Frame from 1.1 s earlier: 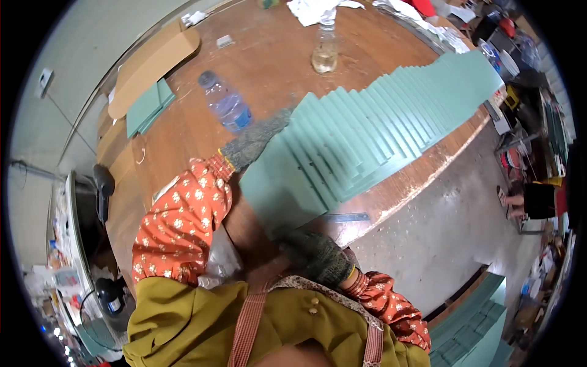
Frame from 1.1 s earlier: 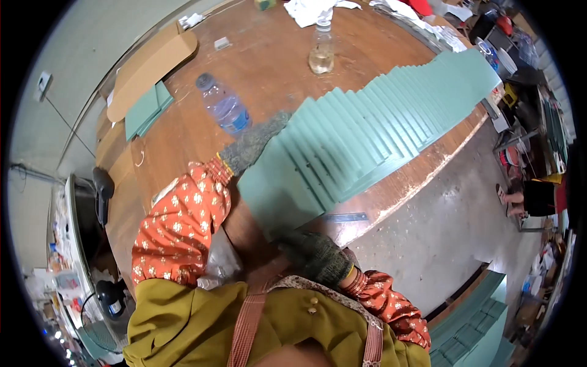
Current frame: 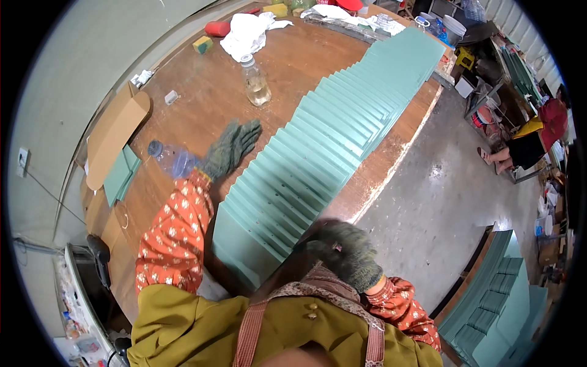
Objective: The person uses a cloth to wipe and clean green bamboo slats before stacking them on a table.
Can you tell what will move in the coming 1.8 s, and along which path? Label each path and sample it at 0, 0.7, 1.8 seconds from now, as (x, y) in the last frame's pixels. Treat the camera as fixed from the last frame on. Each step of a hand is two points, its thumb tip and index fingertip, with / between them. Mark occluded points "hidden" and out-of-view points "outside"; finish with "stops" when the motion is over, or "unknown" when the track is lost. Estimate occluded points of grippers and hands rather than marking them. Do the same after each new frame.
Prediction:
row of overlapping green slats: (323, 147) (323, 147) (377, 85)
left hand: (234, 120)/(257, 124) (277, 109)/(285, 96) (324, 42)/(335, 60)
right hand: (306, 256)/(305, 244) (361, 183)/(374, 162) (381, 151)/(371, 150)

